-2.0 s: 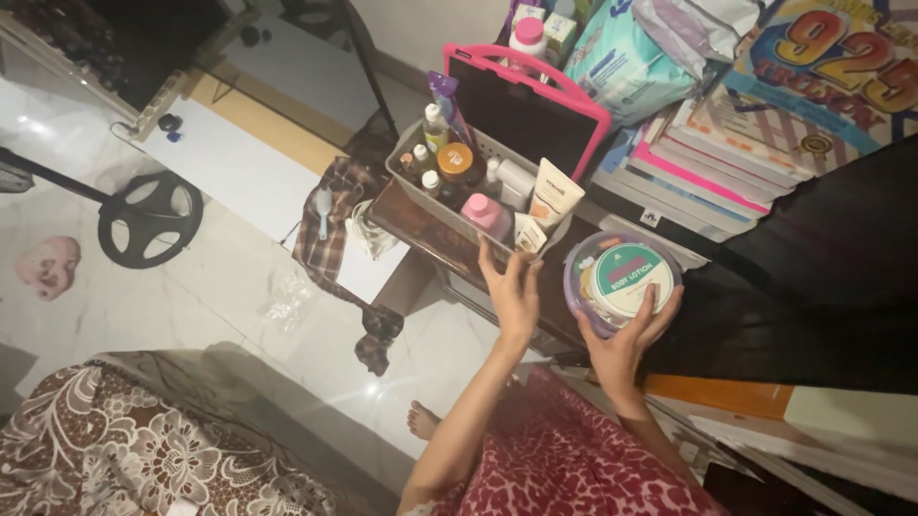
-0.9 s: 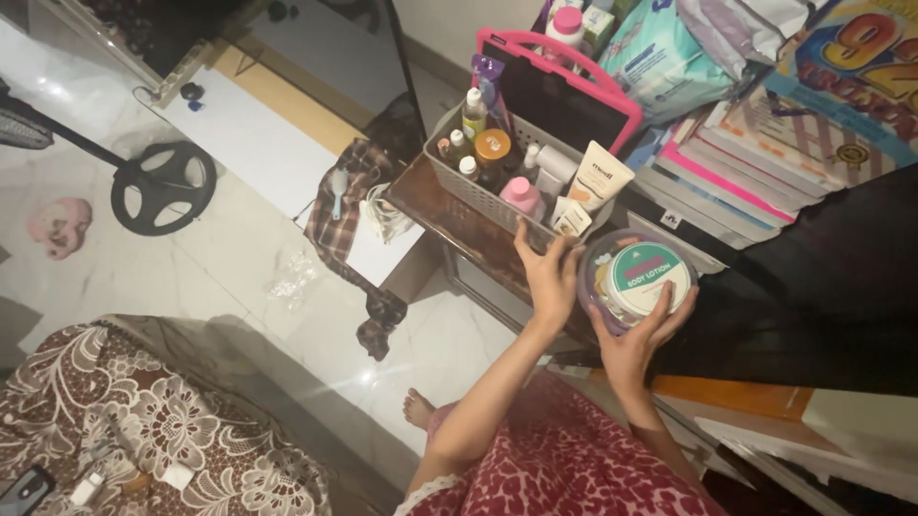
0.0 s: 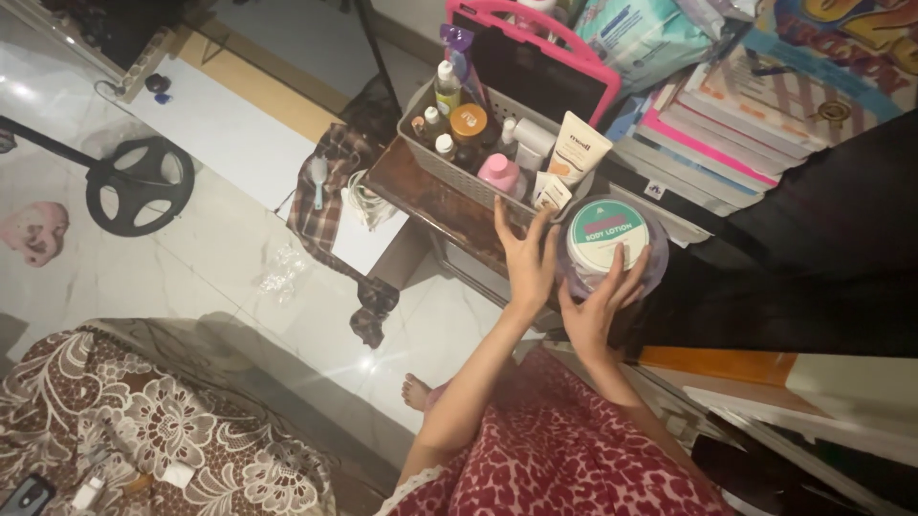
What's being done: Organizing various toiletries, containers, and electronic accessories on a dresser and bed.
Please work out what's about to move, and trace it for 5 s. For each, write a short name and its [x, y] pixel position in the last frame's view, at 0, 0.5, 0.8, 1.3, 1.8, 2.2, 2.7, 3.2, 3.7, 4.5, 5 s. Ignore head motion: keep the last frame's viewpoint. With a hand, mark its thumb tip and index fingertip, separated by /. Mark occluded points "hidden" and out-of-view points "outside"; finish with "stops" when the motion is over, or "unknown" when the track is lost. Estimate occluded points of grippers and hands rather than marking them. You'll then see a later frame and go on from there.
purple round container with body lotion tub on top: [611, 245] [631, 248] [631, 248] [631, 248] hidden hidden hidden hidden hidden hidden hidden
white tissue piece: [178, 474] [178, 474] [178, 474] [178, 474] [178, 474] [178, 474] [178, 474] [178, 474] [186, 470] [170, 499] outside
left hand: [555, 229]/[550, 208] [464, 267]/[448, 240] [360, 315]/[336, 293] [256, 368]/[221, 352] [188, 424]/[152, 440] [227, 491]/[212, 513] outside outside outside outside outside
right hand: [561, 280]/[623, 246] [509, 308]/[542, 273] [411, 323]/[413, 287] [295, 337]/[288, 308] [205, 334]/[184, 321] [145, 419]/[114, 424] [161, 497]/[146, 504] [160, 502]/outside [152, 488]/[146, 491] outside outside

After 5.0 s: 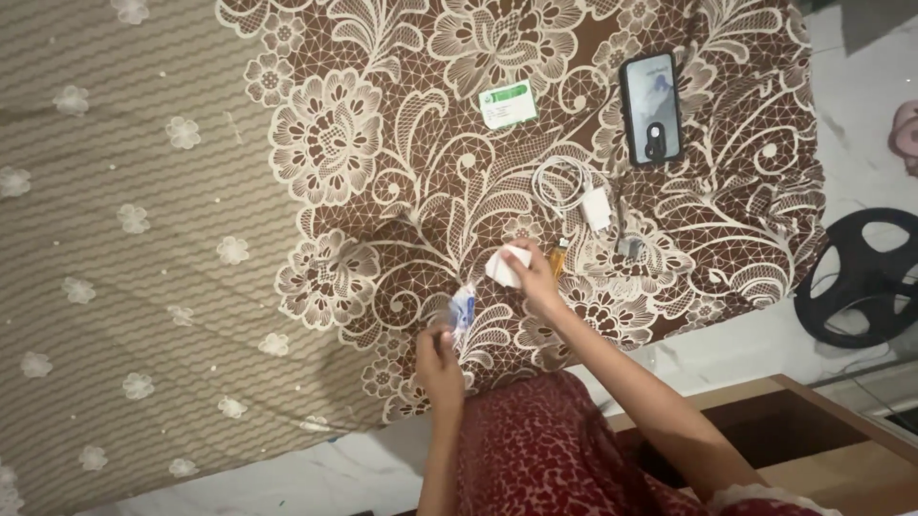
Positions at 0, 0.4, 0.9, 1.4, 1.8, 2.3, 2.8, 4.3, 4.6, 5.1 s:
blue and clear cotton bud packet: [459, 311] [481, 306] [475, 299] [474, 254] [529, 185] [602, 187] [583, 198] [518, 285] [517, 290] [519, 296]
white tissue piece: [502, 269] [533, 176] [524, 153] [576, 192] [642, 216] [686, 225] hidden hidden hidden hidden
white tissue piece: [512, 259] [542, 162] [525, 148] [581, 180] [647, 202] [700, 208] [629, 223] hidden hidden hidden
green and white card: [506, 105] [506, 105] [505, 108] [534, 136] [589, 161] [634, 189] [581, 224] [494, 280] [491, 286] [495, 291]
white charger with coiled cable: [584, 199] [584, 199] hidden hidden hidden hidden hidden [606, 195] [594, 201] [585, 231]
left hand: [446, 334]/[446, 327] [466, 322]/[465, 321] [456, 303]/[465, 300] [489, 274]/[455, 256] [549, 213]/[512, 181] [616, 229]/[602, 192] [583, 238]/[577, 195] [507, 289]/[505, 268] [504, 297]/[502, 277] [507, 298]/[503, 281]
right hand: [503, 256]/[503, 246] [529, 156]/[533, 139] [521, 137]/[511, 117] [567, 163]/[551, 151] [629, 191]/[619, 179] [677, 203]/[671, 197] [614, 227]/[600, 227] [585, 229]/[585, 184] [605, 218]/[573, 194] [608, 207]/[589, 182]

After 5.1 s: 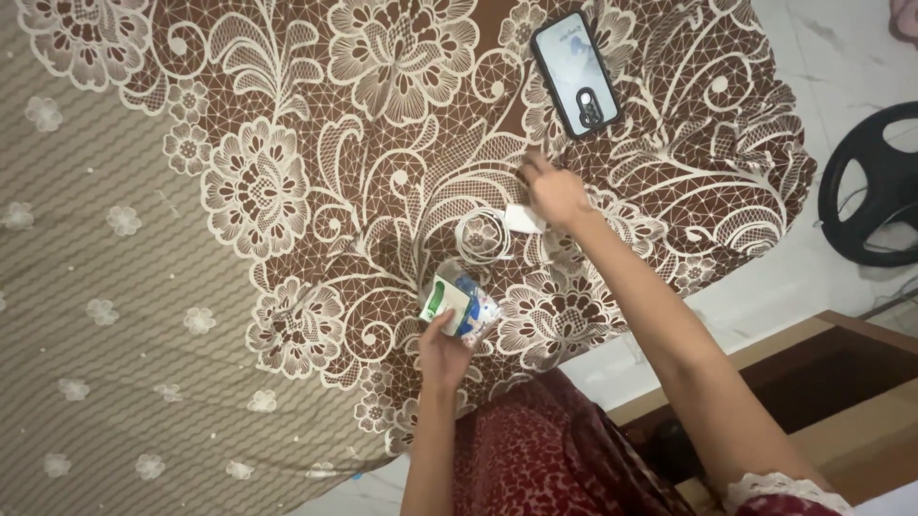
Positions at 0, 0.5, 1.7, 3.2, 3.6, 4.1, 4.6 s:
blue and clear cotton bud packet: [470, 305] [471, 307] [489, 308] [506, 334] [486, 404] [449, 474] outside
white tissue piece: hidden [580, 256] [602, 301] hidden hidden [545, 438] outside
white tissue piece: hidden [595, 227] [617, 270] hidden hidden [539, 428] outside
green and white card: [446, 305] [445, 305] [465, 306] [478, 323] [455, 390] [413, 459] outside
white charger with coiled cable: [508, 225] [508, 225] [508, 225] [504, 233] [509, 286] [534, 418] outside
left hand: [456, 312]/[457, 291] [457, 310]/[460, 293] [477, 315]/[481, 298] [483, 335]/[489, 316] [459, 403]/[466, 375] [420, 483]/[439, 441] outside
right hand: [549, 189]/[524, 168] [563, 212]/[566, 201] [593, 248]/[584, 237] [490, 240]/[538, 197] [501, 290]/[534, 267] [534, 407]/[533, 385] outside

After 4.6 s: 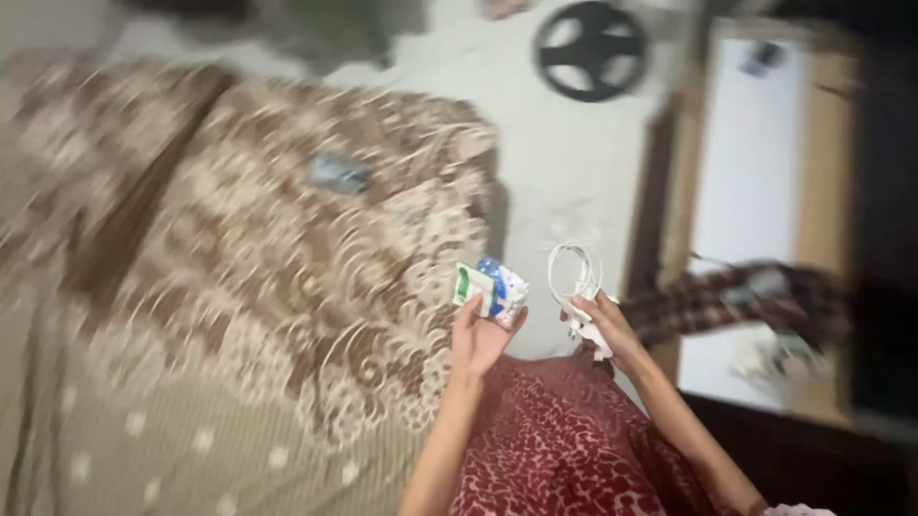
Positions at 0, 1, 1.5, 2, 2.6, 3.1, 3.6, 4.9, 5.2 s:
blue and clear cotton bud packet: [501, 288] outside outside outside outside outside outside outside outside
white tissue piece: [594, 341] outside outside hidden hidden outside hidden hidden hidden
white tissue piece: [588, 333] outside outside hidden hidden outside hidden hidden hidden
green and white card: [473, 290] outside outside outside outside outside outside outside outside
white charger with coiled cable: [578, 284] outside outside outside outside outside outside outside outside
left hand: [480, 297]/[498, 280] outside outside [915, 501]/outside outside outside outside outside outside
right hand: [575, 298]/[571, 298] outside outside outside outside outside outside outside outside

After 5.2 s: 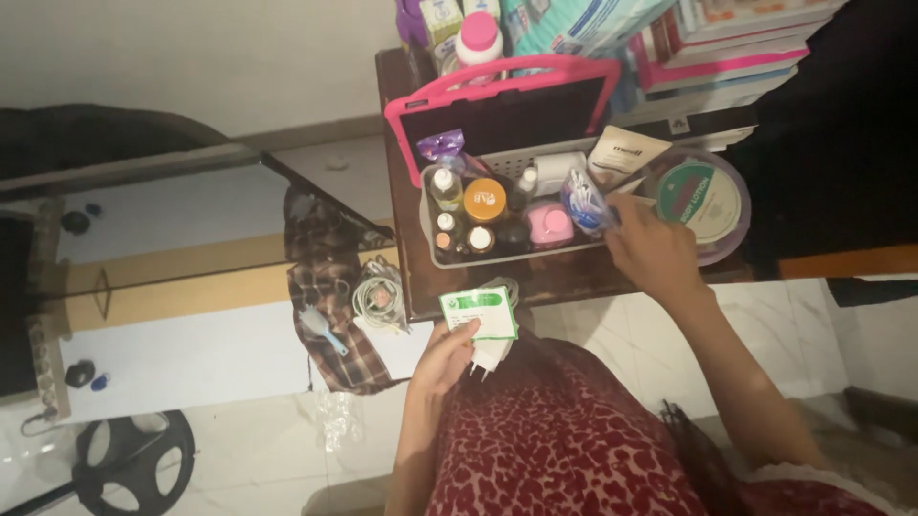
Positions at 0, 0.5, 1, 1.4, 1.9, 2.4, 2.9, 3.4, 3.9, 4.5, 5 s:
white tissue piece: hidden hidden hidden hidden hidden hidden hidden hidden [634, 276] [652, 260] hidden
green and white card: [479, 314] [474, 314] [475, 314] [477, 316] [476, 316] [482, 316] [490, 313] [510, 314] [527, 324] [550, 332] [538, 335]
small amber bottle: hidden hidden hidden hidden hidden hidden hidden hidden hidden [581, 278] [511, 169]
white charger with coiled cable: [491, 347] [489, 347] [492, 345] [492, 348] [493, 348] [500, 348] [506, 346] [526, 344] [565, 322] [577, 320] [566, 314]
left hand: [472, 323]/[487, 308] [470, 323]/[482, 309] [470, 323]/[483, 311] [472, 324]/[484, 311] [472, 325]/[484, 312] [478, 325]/[491, 311] [485, 323]/[496, 308] [503, 323]/[515, 309] [519, 327]/[539, 302] [545, 335]/[559, 315] [534, 338]/[559, 311]
right hand: [609, 231]/[611, 200] [586, 216]/[599, 227] [583, 226]/[597, 227] [583, 221]/[597, 234] [579, 222]/[594, 228] [593, 221]/[607, 224] [627, 211]/[623, 187] [620, 214]/[631, 179] [594, 287]/[582, 258] [611, 284]/[594, 261] [529, 165]/[511, 158]

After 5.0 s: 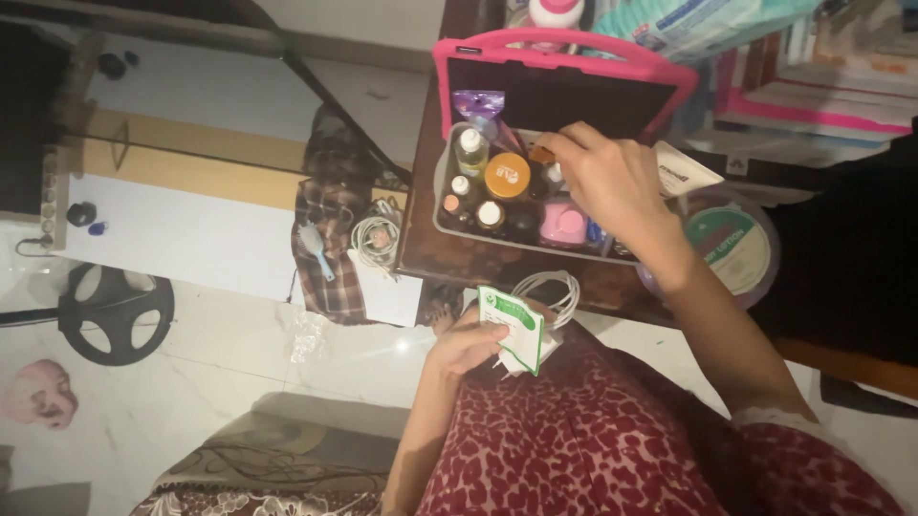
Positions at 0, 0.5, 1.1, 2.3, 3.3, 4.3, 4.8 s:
white tissue piece: hidden hidden [626, 278] [871, 324] [633, 314] hidden hidden
green and white card: [511, 328] [499, 321] [488, 300] [501, 279] [552, 297] [643, 228] hidden
white charger with coiled cable: [545, 318] [533, 313] [535, 311] [786, 233] [549, 336] [545, 322] [539, 325]
left hand: [505, 331]/[541, 313] [492, 325]/[524, 306] [488, 303]/[527, 286] [499, 285]/[529, 257] [544, 305]/[561, 310] [542, 327]/[554, 310] [537, 331]/[549, 313]
right hand: [562, 155]/[546, 141] [545, 166]/[540, 157] [582, 299]/[564, 249] [877, 255]/[856, 259] [596, 308]/[591, 282] [675, 243]/[682, 233] [620, 164]/[626, 157]

